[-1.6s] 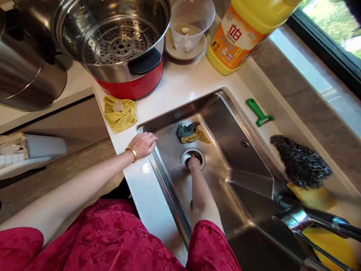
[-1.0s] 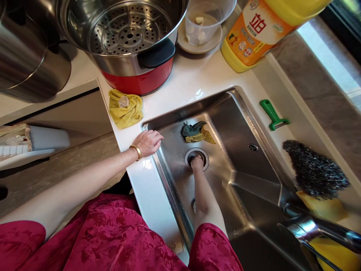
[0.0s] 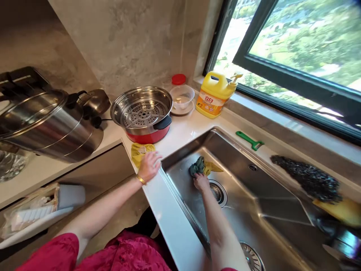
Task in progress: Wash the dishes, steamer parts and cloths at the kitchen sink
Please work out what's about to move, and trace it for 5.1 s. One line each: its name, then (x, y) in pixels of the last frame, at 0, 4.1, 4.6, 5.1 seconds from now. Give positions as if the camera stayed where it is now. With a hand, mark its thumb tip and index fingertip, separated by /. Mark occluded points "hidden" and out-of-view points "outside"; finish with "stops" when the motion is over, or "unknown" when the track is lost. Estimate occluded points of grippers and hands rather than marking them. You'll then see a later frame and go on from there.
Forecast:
yellow cloth: (140, 154) (173, 201) (171, 197) outside
green and yellow rag: (201, 167) (209, 184) (196, 190) outside
left hand: (159, 162)/(162, 157) (169, 205)/(172, 199) (169, 199)/(170, 194) outside
right hand: (194, 179)/(192, 176) (211, 210)/(208, 204) (185, 195)/(182, 188) outside/(262, 266)

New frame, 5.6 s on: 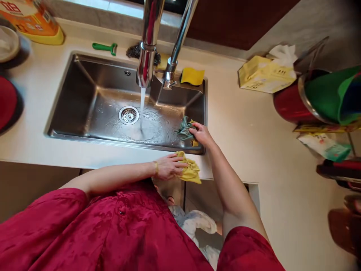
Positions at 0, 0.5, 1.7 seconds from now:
yellow cloth: (188, 169) (87, 149) (67, 93)
green and yellow rag: (187, 129) (143, 123) (124, 109)
left hand: (173, 178)/(181, 178) (82, 156)/(83, 152) (61, 96)/(51, 89)
right hand: (189, 130)/(187, 128) (154, 122)/(153, 120) (146, 116)/(151, 117)

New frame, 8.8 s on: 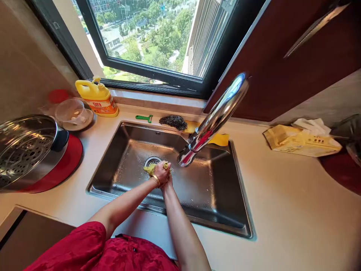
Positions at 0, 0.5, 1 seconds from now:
yellow cloth: (152, 169) (165, 167) (166, 174)
left hand: (172, 165)/(169, 170) (166, 171)/(169, 170) (167, 160)/(168, 160)

